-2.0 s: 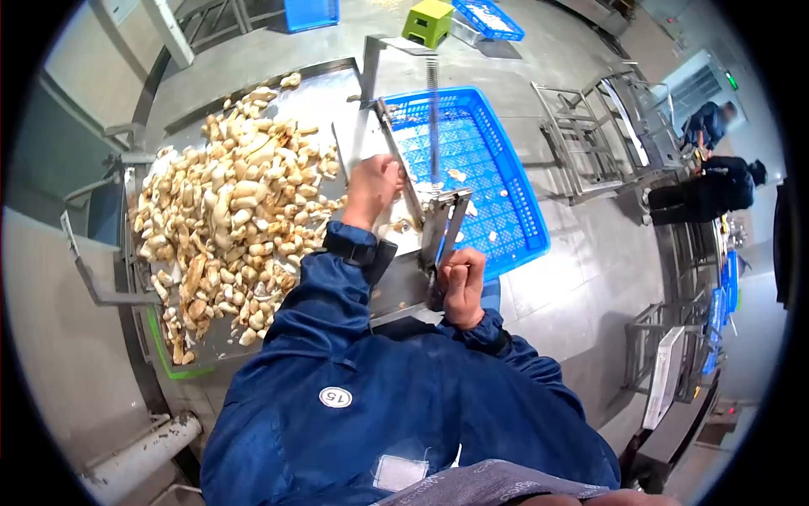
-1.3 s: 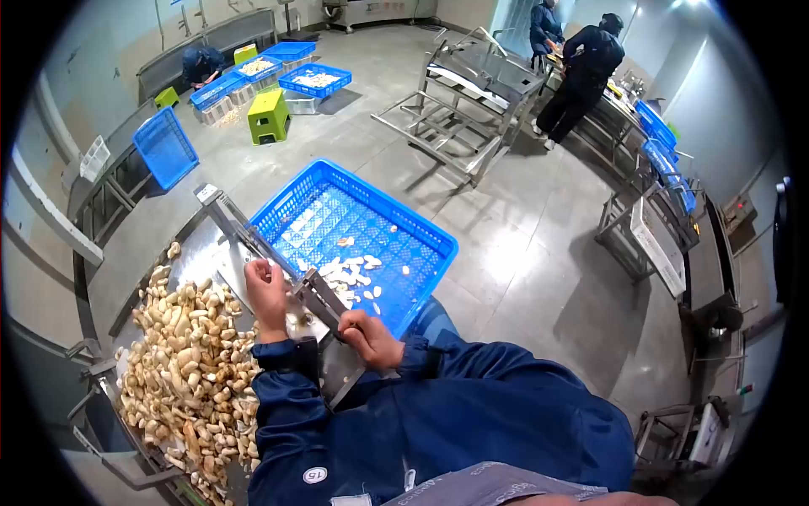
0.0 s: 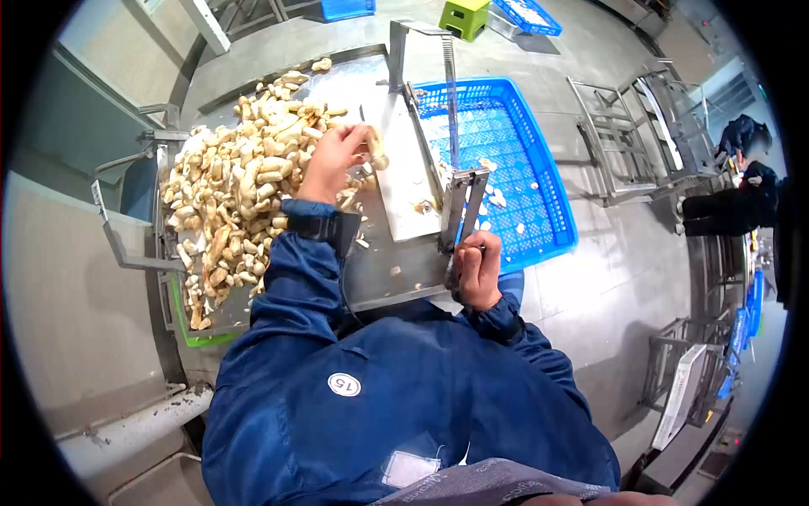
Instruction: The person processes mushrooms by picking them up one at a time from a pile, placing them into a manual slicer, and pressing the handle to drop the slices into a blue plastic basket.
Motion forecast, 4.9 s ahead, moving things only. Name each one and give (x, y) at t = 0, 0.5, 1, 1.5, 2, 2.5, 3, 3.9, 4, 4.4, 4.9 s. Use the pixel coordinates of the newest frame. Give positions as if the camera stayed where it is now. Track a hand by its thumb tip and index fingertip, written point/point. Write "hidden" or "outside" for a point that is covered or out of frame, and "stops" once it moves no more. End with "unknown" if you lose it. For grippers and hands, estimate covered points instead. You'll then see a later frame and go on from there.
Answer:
metal slicer lever with blade: (465, 188) (467, 191) (457, 185) (455, 176) (452, 175) (444, 178) (450, 185) (443, 182) (455, 189) stops
long pale mushroom: (377, 149) (414, 144) (416, 143) (417, 139) (418, 138) (421, 141) (423, 149) (422, 148) (427, 153) (428, 166) (427, 161)
left hand: (364, 126)/(371, 132) (411, 154)/(406, 139) (417, 162)/(409, 139) (421, 153)/(417, 138) (425, 157)/(420, 144) (422, 155)/(419, 141) (421, 158)/(418, 145) (431, 163)/(432, 150) (424, 163)/(424, 156) (427, 152)/(425, 142) (424, 154)/(422, 146)
right hand: (466, 250)/(466, 243) (467, 250)/(467, 244) (483, 213)/(478, 207) (490, 185)/(482, 184) (496, 174)/(483, 178) (496, 160)/(483, 166) (492, 194)/(483, 196) (494, 172)/(481, 174) (484, 228)/(476, 223) (464, 250)/(466, 241) (462, 252)/(466, 243)

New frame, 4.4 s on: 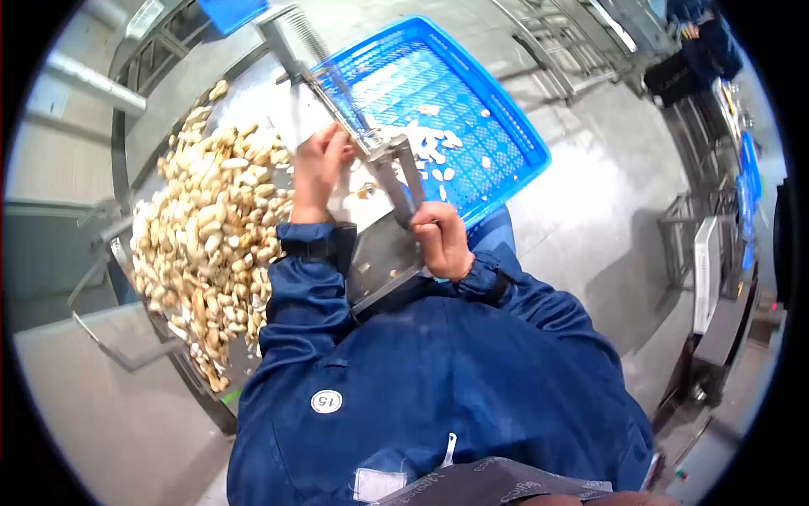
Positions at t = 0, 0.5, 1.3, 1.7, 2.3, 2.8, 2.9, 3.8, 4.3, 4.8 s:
metal slicer lever with blade: (391, 159) (386, 161) (353, 178) (358, 176) (380, 161) (397, 157) (392, 158) (386, 155) (393, 159) (367, 171)
left hand: (345, 134)/(341, 122) (344, 136)/(340, 127) (342, 135)/(334, 127) (331, 149)/(315, 134) (263, 166)/(262, 156) (332, 125)/(328, 131) (334, 132)/(334, 134) stops
right hand: (418, 228)/(417, 216) (416, 232)/(417, 221) (402, 162)/(388, 159) (402, 165)/(391, 162) (403, 187)/(397, 179) (411, 198)/(402, 185) (408, 201)/(399, 188) (405, 186)/(393, 174) (416, 216)/(408, 210) (414, 183)/(405, 185)

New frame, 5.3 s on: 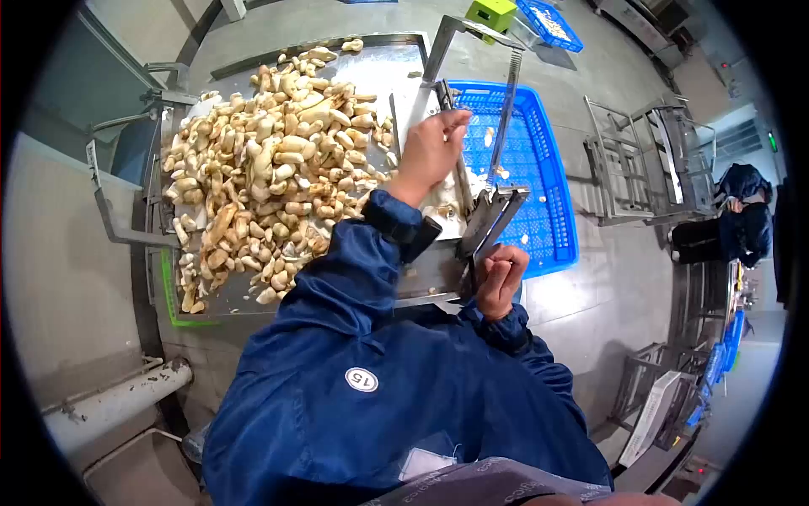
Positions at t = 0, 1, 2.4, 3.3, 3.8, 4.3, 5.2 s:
small pale mushroom: hidden hidden hidden hidden (403, 120) (453, 150) (457, 151)
left hand: (461, 129)/(467, 121) (445, 148)/(443, 142) (453, 148)/(447, 150) (458, 134)/(462, 124) (413, 127)/(400, 113) (449, 148)/(443, 147) (454, 151)/(452, 149)
right hand: (500, 263)/(495, 257) (503, 255)/(499, 248) (504, 260)/(498, 253) (499, 262)/(495, 256) (490, 263)/(492, 254) (526, 225)/(521, 221) (545, 218)/(531, 215)

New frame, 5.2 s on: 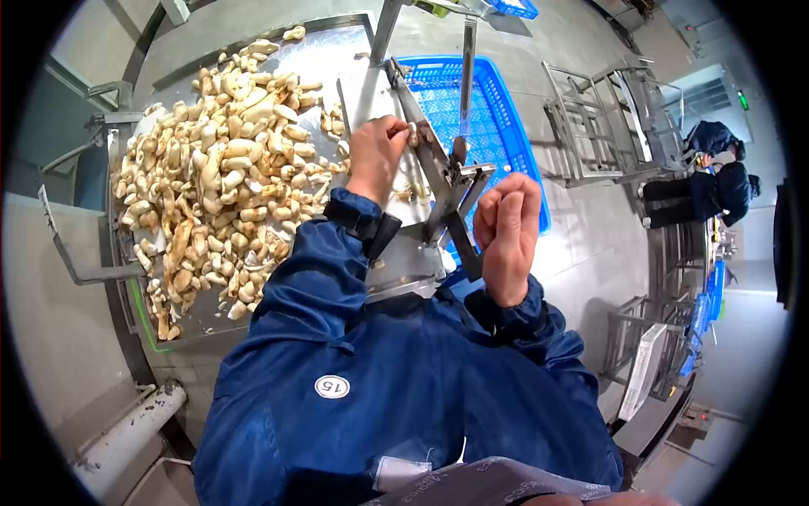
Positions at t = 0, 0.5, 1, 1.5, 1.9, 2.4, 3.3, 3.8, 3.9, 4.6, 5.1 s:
small pale mushroom: hidden hidden hidden (353, 110) (407, 129) (407, 130) hidden hidden hidden hidden hidden
small pale mushroom: hidden hidden hidden hidden hidden hidden hidden (297, 114) (293, 113) (406, 130) (409, 134)
left hand: (409, 131)/(406, 130) (408, 129)/(402, 127) (401, 111)/(404, 100) (360, 110)/(352, 109) (403, 127)/(400, 127) (405, 129)/(401, 127) (406, 126)/(405, 125) (311, 149)/(307, 142) (305, 144)/(299, 141) (401, 129)/(399, 130) (406, 131)/(400, 133)
right hand: (516, 198)/(499, 196) (496, 228)/(483, 221) (470, 249)/(466, 238) (464, 245)/(464, 237) (465, 245)/(462, 237) (472, 243)/(467, 237) (463, 244)/(461, 241) (457, 247)/(460, 237) (460, 247)/(461, 237) (467, 241)/(465, 232) (494, 218)/(485, 214)

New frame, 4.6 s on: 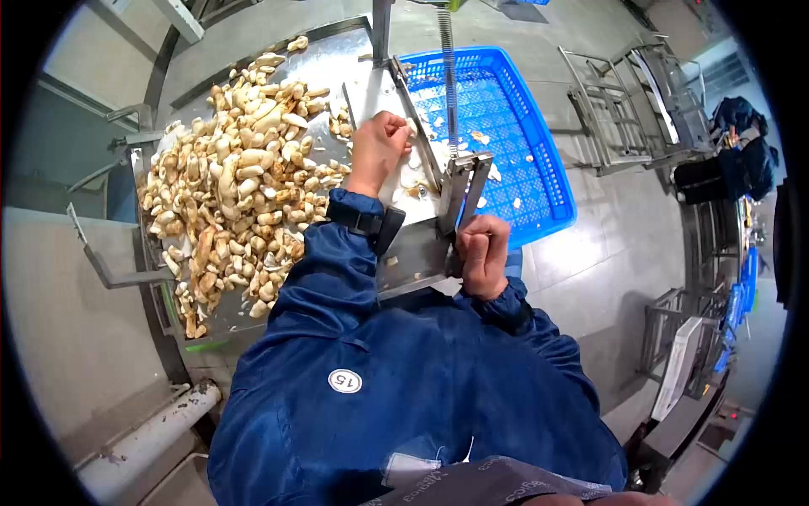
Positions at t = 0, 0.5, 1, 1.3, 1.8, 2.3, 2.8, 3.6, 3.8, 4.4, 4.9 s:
small pale mushroom: hidden hidden hidden hidden hidden hidden hidden (397, 116) (400, 121) (412, 127) (415, 129)
left hand: (406, 126)/(405, 127) (410, 128)/(405, 130) (413, 128)/(411, 130) (412, 128)/(411, 131) (414, 114)/(419, 116) (301, 113)/(302, 111) (302, 115)/(301, 115) (417, 115)/(408, 115) (401, 118)/(397, 120) (410, 126)/(405, 124) (410, 127)/(405, 125)
right hand: (473, 234)/(471, 225) (490, 208)/(484, 205) (495, 194)/(487, 194) (488, 211)/(484, 205) (474, 240)/(473, 231) (472, 240)/(473, 232) (470, 238)/(469, 231) (468, 239)/(470, 230) (470, 240)/(471, 231) (489, 206)/(485, 199) (473, 238)/(472, 229)

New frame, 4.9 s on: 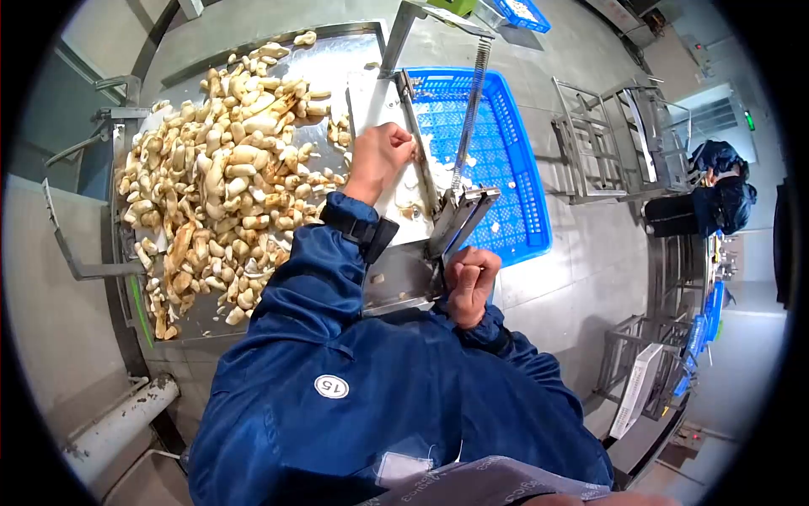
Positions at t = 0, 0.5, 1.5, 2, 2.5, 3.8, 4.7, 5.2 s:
small pale mushroom: hidden hidden hidden hidden hidden (319, 95) (330, 92) (393, 138)
left hand: (411, 145)/(406, 142) (412, 141)/(410, 141) (407, 134)/(388, 126) (419, 154)/(409, 142) (415, 151)/(408, 142) (416, 153)/(406, 138) (319, 89)/(323, 82) (396, 133)/(393, 123)
right hand: (469, 267)/(468, 258) (469, 271)/(467, 261) (458, 266)/(458, 258) (510, 221)/(504, 213) (501, 247)/(486, 239) (479, 267)/(469, 259) (455, 269)/(456, 262) (458, 267)/(461, 259)

